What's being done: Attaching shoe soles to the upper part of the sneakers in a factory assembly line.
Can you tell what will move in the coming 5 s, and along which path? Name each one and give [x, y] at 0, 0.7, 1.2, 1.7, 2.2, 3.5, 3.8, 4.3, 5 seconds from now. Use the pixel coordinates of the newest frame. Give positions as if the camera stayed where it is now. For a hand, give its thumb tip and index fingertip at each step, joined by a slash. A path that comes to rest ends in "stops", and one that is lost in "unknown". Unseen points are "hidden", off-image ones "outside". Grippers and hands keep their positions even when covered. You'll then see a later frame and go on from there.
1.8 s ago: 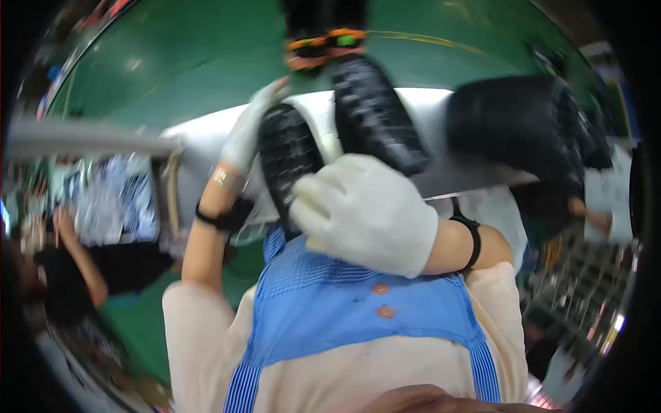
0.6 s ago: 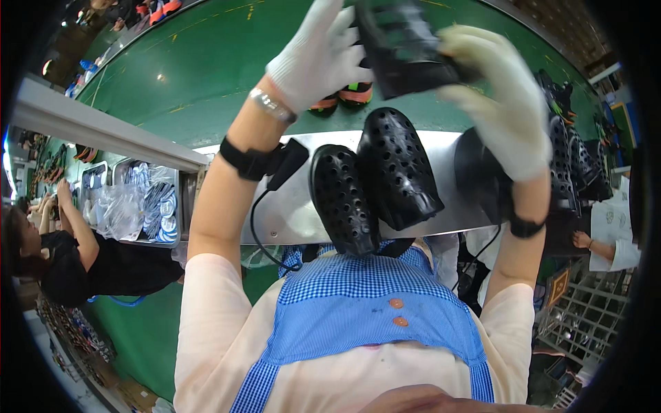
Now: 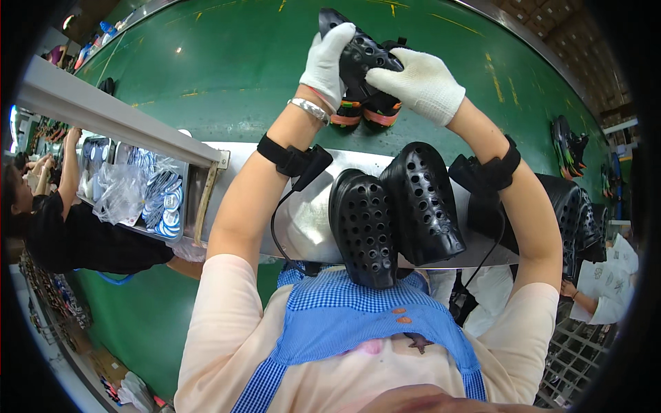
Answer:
black sneaker with orange and green sole: [346, 112] [341, 82] [334, 76] [344, 80] [330, 78] [330, 81] [314, 86] [300, 75] [300, 75]
black sneaker with orange and green sole: [382, 109] [382, 109] [382, 109] [382, 109] [382, 109] [382, 109] [382, 109] [395, 77] [386, 102]
black perforated plastic shoe insert: [362, 59] [375, 94] hidden hidden hidden hidden hidden hidden hidden
black perforated plastic shoe insert: [573, 225] [573, 225] [573, 225] [573, 225] [560, 228] [496, 145] [486, 150] [492, 165] [478, 160]
left hand: [342, 24]/[356, 29] [382, 134]/[371, 130] [376, 142]/[361, 133] [364, 132]/[346, 121] [326, 122]/[317, 109] [331, 110]/[327, 110] [309, 111]/[308, 109] [376, 94]/[375, 91] [394, 99]/[390, 98]
right hand: [368, 76]/[385, 80] [389, 92]/[407, 92] [356, 93]/[356, 91] [409, 56]/[418, 60] [569, 284]/[580, 266] [507, 187]/[520, 163] [498, 193]/[512, 174] [503, 208]/[518, 190] [493, 199]/[504, 179]

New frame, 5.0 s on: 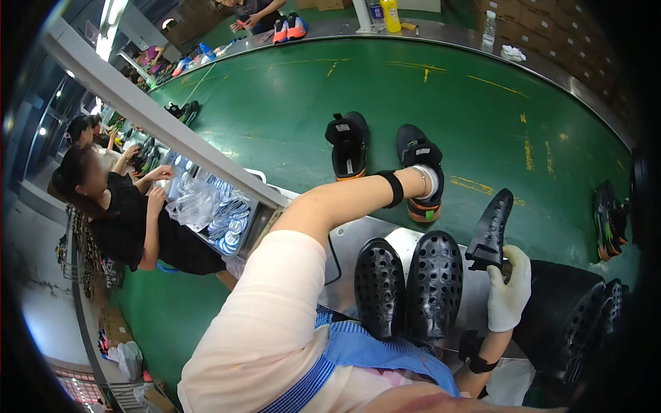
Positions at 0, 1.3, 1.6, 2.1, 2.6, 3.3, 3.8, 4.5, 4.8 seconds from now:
black sneaker with orange and green sole: [348, 147] [348, 147] [348, 147] [348, 147] [348, 147] [348, 147] [348, 147] [309, 131] [307, 138]
black sneaker with orange and green sole: [420, 170] [399, 189] [399, 189] [397, 157] [386, 158] [381, 158] [381, 157] [371, 161] [365, 161]
black perforated plastic shoe insert: [491, 230] [419, 138] [422, 160] [417, 161] hidden hidden hidden hidden hidden
left hand: [432, 167]/[430, 166] [394, 103]/[400, 105] [398, 149]/[406, 156] [416, 200]/[411, 197] [411, 209]/[401, 207] [404, 206]/[395, 205] [397, 205]/[388, 202] [359, 156]/[340, 146] [362, 158]/[349, 150]
right hand: [493, 272]/[507, 251] [425, 176]/[442, 155] [418, 181]/[438, 184] [411, 169]/[426, 168] [406, 171]/[414, 167] [400, 158]/[400, 153] [383, 155]/[390, 151] [499, 286]/[500, 278] [476, 302]/[475, 297]

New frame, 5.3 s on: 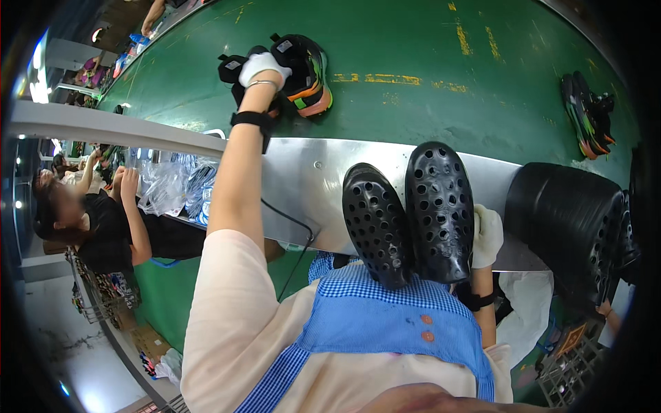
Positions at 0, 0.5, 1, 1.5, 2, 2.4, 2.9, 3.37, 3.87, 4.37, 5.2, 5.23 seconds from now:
black sneaker with orange and green sole: [244, 78] [257, 52] [223, 77] stops
black sneaker with orange and green sole: [303, 75] [301, 52] [260, 62] stops
left hand: [287, 70]/[270, 67] [284, 52]/[272, 51] [287, 124]/[277, 102] [292, 218]/[288, 201] [302, 203]/[296, 189] [305, 199]/[298, 184] [301, 191]/[295, 175] [268, 246]/[261, 70] [420, 362]/[488, 186] [412, 230]/[401, 53] [309, 220]/[303, 198] [309, 220]/[304, 198]
right hand: [477, 214]/[474, 208] [480, 211]/[476, 206] [476, 216]/[485, 199] [486, 216]/[491, 202] [495, 225]/[501, 211] [495, 228]/[498, 217] [494, 222]/[495, 214] [497, 223]/[495, 215] [494, 224]/[493, 217] [491, 225]/[490, 217] [486, 232]/[487, 223] [486, 231]/[487, 222]

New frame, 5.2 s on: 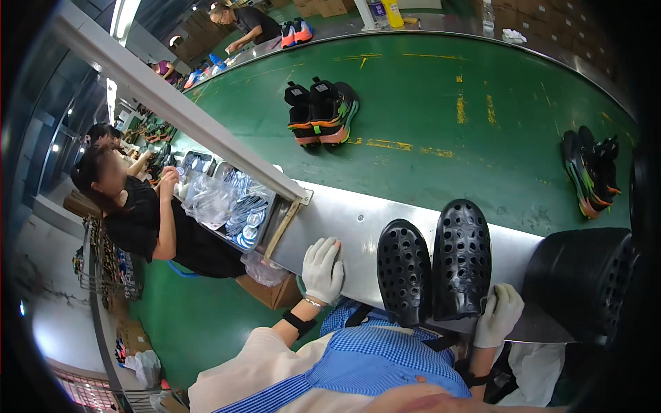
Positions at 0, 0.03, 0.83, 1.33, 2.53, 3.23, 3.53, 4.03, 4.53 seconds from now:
left hand: [337, 263]/[337, 243] [337, 263]/[337, 243] [338, 264]/[339, 246] [341, 264]/[342, 245] [343, 265]/[343, 248] [345, 267]/[346, 250] [345, 268]/[346, 251] [348, 269]/[349, 252] [349, 271]/[351, 254]

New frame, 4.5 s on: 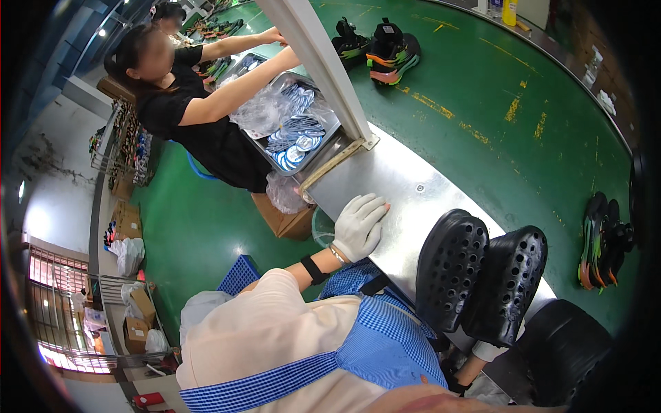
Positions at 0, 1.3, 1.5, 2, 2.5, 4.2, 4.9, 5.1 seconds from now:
right hand: [502, 307]/[509, 309] [502, 301]/[511, 299] [500, 298]/[510, 296] [503, 307]/[514, 305] [509, 316]/[518, 315] [510, 333]/[517, 329] stops

